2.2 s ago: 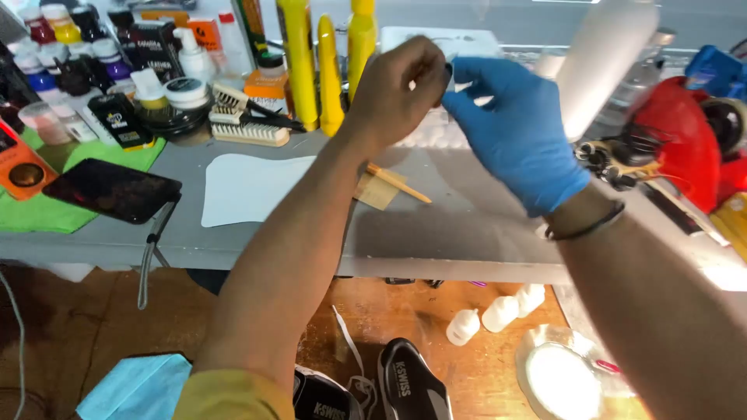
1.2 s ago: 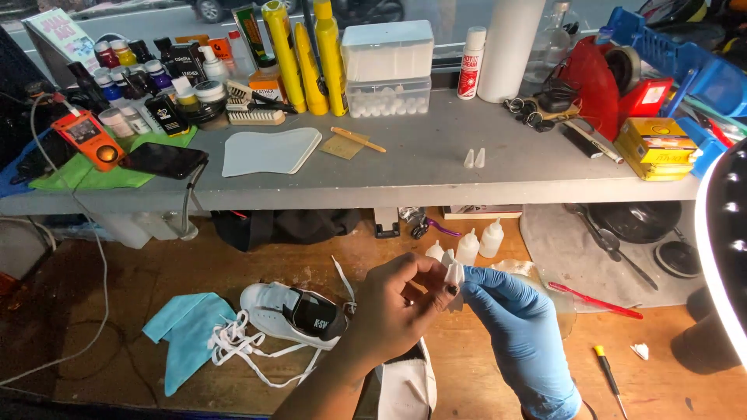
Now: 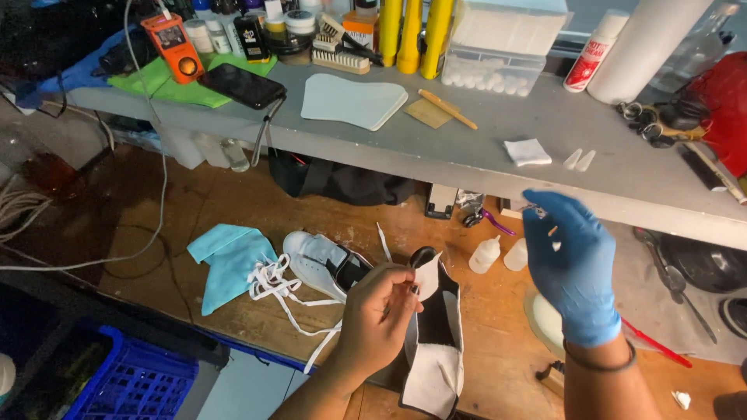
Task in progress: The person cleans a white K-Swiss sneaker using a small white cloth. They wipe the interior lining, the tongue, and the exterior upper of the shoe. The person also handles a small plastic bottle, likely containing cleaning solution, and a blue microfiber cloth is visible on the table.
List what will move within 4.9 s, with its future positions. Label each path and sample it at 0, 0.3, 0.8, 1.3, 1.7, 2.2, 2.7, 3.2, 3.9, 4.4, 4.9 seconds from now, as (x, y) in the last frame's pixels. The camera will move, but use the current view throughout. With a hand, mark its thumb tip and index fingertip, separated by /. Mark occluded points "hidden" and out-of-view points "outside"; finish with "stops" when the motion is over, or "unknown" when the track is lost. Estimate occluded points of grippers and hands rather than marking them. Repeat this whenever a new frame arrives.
small white wiping cloth: (427, 278) (461, 320) (508, 380) (513, 401) (516, 401) (524, 407) (527, 389) (518, 374) (472, 366) (478, 368) (488, 374)
left hand: (411, 291)/(416, 283) (445, 331)/(448, 329) (490, 366)/(498, 371) (507, 390)/(514, 405) outside/(523, 377) (520, 403)/(518, 395) (525, 387)/(524, 388) (516, 382)/(522, 373) (466, 368)/(470, 354) (474, 372)/(477, 360) (477, 373)/(483, 362)
right hand: (533, 211)/(526, 195) (478, 343)/(467, 297) (512, 385)/(514, 380) (510, 411)/(507, 399) (524, 412)/(519, 407) outside/(533, 414) (534, 397)/(543, 391) (504, 393)/(526, 373) (473, 378)/(477, 364) (480, 378)/(480, 372) (490, 381)/(498, 367)

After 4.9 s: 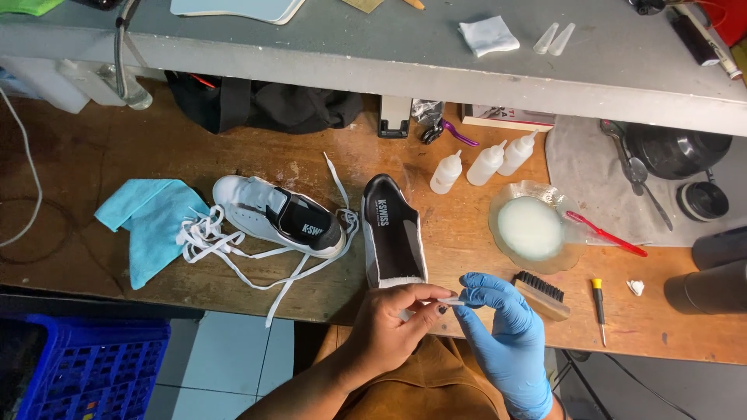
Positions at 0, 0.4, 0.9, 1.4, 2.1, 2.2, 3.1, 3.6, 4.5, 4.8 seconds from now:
white K-Swiss sneaker without laces: (393, 237) (393, 237) (393, 237) (392, 257) (396, 249) stops
small plastic squeeze bottle: (446, 173) (446, 173) (446, 173) (442, 173) (488, 238) (485, 230) (455, 196) (451, 166) stops
left hand: (440, 306)/(446, 294) (435, 301)/(439, 290) (347, 290)/(363, 281) (376, 333)/(399, 305) (394, 245)/(387, 234) (393, 243)/(386, 233) (389, 291)/(402, 272) (411, 258)/(407, 261) (425, 275)/(414, 277) (421, 270)/(414, 270)
right hand: (456, 308)/(464, 294) (448, 309)/(443, 301) (473, 152)/(467, 146) (458, 153)/(452, 147) (509, 195)/(510, 193) (510, 193)/(511, 191) (492, 155)/(498, 156) (466, 142)/(463, 139) (435, 300)/(427, 293) (433, 296)/(425, 291)

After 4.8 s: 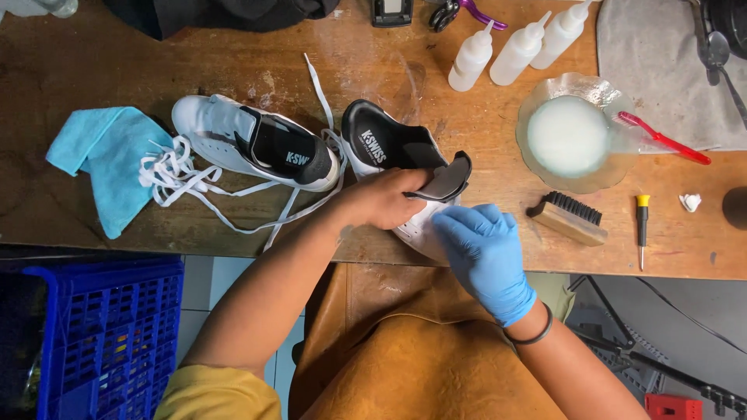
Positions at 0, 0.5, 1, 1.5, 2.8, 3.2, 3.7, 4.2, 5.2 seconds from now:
small white wiping cloth: hidden hidden hidden hidden hidden (491, 231) (469, 244) (461, 225) (459, 249)
left hand: (430, 201)/(422, 200) (427, 202)/(422, 199) (439, 204)/(432, 192) (437, 207)/(435, 189) (434, 215)/(424, 196) (435, 212)/(430, 187) (441, 222)/(424, 207) (436, 222)/(421, 207) (424, 213)/(415, 203)
right hand: (444, 229)/(435, 224) (454, 229)/(446, 227) (463, 241)/(456, 237) (452, 235)/(442, 232) (469, 233)/(456, 234) (503, 227)/(496, 231) (469, 244)/(468, 246) (469, 231)/(467, 229) (467, 251)/(465, 252)

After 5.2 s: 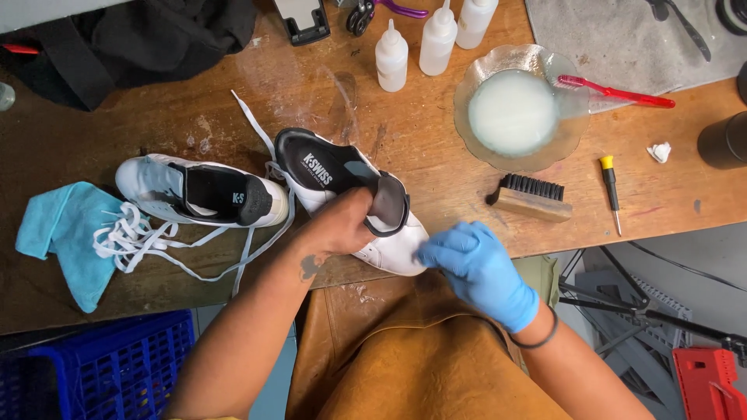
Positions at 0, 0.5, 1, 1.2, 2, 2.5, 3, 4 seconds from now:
white K-Swiss sneaker without laces: (354, 201) (355, 201) (355, 200) (356, 200) (354, 202) (353, 200) (354, 199) (371, 204)
small white wiping cloth: (417, 257) (425, 236) (433, 260) (424, 225) (432, 251) (428, 251) (410, 266) (448, 240)
left hand: (382, 223)/(373, 214) (379, 219)/(376, 214) (389, 221)/(386, 215) (386, 223)/(384, 219) (384, 225)/(384, 215) (389, 222)/(382, 211) (399, 227)/(386, 215) (417, 210)/(404, 201)
right hand: (426, 257)/(423, 259) (431, 233)/(426, 236) (435, 253)/(432, 261) (430, 223)/(427, 224) (447, 256)/(434, 258) (437, 255)/(427, 255) (429, 281)/(415, 267) (457, 248)/(448, 243)

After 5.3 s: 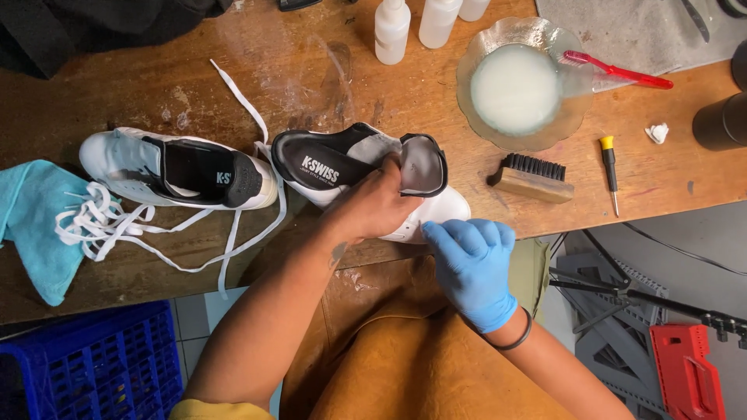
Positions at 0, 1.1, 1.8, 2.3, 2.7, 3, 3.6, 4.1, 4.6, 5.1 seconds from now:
white K-Swiss sneaker without laces: (369, 183) (370, 184) (368, 182) (370, 181) (369, 182) (369, 180) (367, 186) (369, 186) (368, 186) (385, 201)
small white wiping cloth: hidden hidden (424, 234) hidden hidden hidden (467, 220) (482, 213) (474, 227) (478, 277)
left hand: (423, 193)/(400, 177) (418, 211)/(400, 181) (428, 222)/(408, 177) (422, 215)/(408, 176) (424, 212)/(411, 176) (429, 210)/(415, 174) (423, 215)/(418, 176) (423, 215)/(418, 174) (420, 216)/(422, 181) (413, 221)/(373, 208)
right hand: (434, 232)/(425, 231) (458, 252)/(456, 247) (431, 247)/(425, 240) (434, 234)/(430, 234) (437, 224)/(437, 229) (428, 230)/(432, 230) (470, 217)/(473, 217) (489, 210)/(491, 212) (484, 227)/(483, 230) (478, 271)/(471, 277)

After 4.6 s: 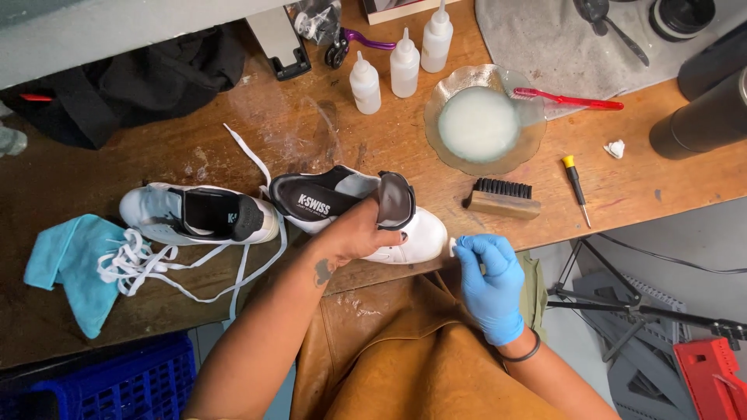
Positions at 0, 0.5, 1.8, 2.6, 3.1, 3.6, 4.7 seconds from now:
white K-Swiss sneaker without laces: (357, 216) (369, 226) (390, 282) (396, 281) (399, 281) (404, 282) (396, 280)
small white wiping cloth: (453, 245) (457, 289) (436, 259) (427, 262) hidden hidden (457, 258)
left hand: (404, 238)/(406, 208) (393, 242)/(361, 234) (401, 266)/(434, 245) (419, 274)/(436, 250) (423, 276)/(440, 245) (426, 275)/(441, 245) (419, 279)/(428, 255)
right hand: (462, 244)/(461, 247) (455, 284)/(451, 290) (443, 268)/(442, 255) (440, 267)/(432, 259) (461, 268)/(430, 269) (468, 262)/(434, 266) (457, 263)/(463, 251)

